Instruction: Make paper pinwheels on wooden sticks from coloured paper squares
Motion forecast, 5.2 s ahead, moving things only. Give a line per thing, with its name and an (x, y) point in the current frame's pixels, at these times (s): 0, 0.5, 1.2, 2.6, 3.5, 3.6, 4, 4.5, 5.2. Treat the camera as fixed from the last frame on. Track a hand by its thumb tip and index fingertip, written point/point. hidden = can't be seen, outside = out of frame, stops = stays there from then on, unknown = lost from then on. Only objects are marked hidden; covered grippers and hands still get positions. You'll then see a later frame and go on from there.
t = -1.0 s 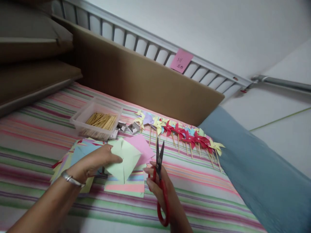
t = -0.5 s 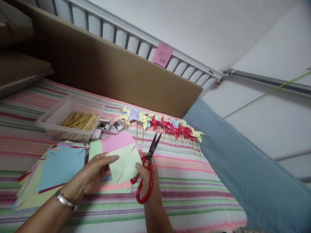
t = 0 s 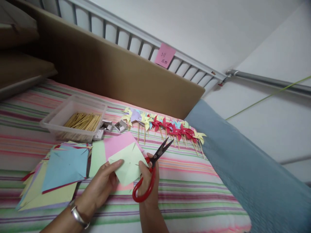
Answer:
light green paper square with diagonal cuts: (128, 164) (101, 144) (96, 148) (95, 150) (94, 148) (91, 147) (87, 152) (97, 161) (131, 146)
red-handled scissors: (151, 166) (129, 178) (119, 188) (120, 188) (122, 192) (133, 195) (177, 183) stops
left hand: (127, 161)/(128, 163) (105, 145)/(106, 137) (97, 151)/(101, 142) (97, 151)/(101, 144) (96, 150)/(100, 143) (94, 149)/(98, 142) (87, 152)/(97, 141) (99, 160)/(108, 152) (110, 146)/(118, 152)
right hand: (143, 162)/(147, 154) (118, 177)/(119, 166) (109, 199)/(109, 188) (110, 199)/(108, 190) (115, 205)/(113, 193) (128, 208)/(126, 196) (174, 187)/(172, 175) (109, 151)/(108, 149) (137, 155)/(134, 151)

